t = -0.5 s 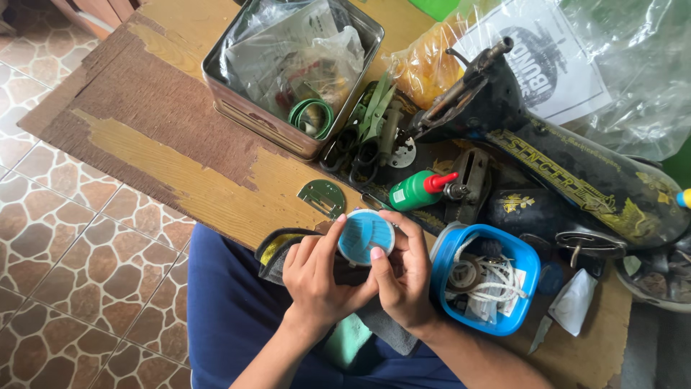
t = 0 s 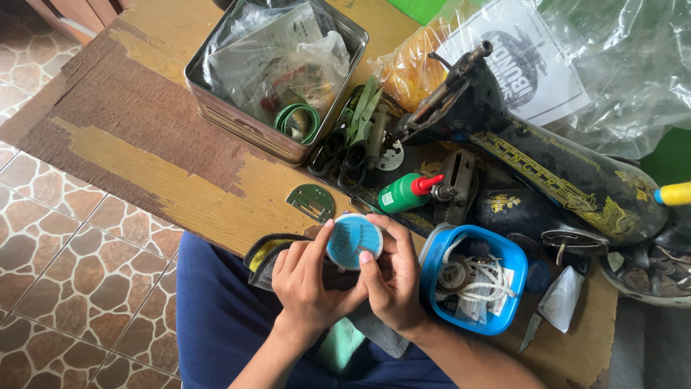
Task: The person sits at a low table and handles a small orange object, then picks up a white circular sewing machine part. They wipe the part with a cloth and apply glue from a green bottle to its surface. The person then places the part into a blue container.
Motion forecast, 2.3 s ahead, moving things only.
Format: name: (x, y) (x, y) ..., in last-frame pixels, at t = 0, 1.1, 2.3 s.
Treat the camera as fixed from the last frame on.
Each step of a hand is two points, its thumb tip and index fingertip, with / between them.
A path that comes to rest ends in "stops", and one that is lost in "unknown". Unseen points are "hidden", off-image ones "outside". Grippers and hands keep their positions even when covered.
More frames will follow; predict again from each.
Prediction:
left hand: (369, 264)/(328, 220) (369, 263)/(327, 221) (347, 265)/(343, 235)

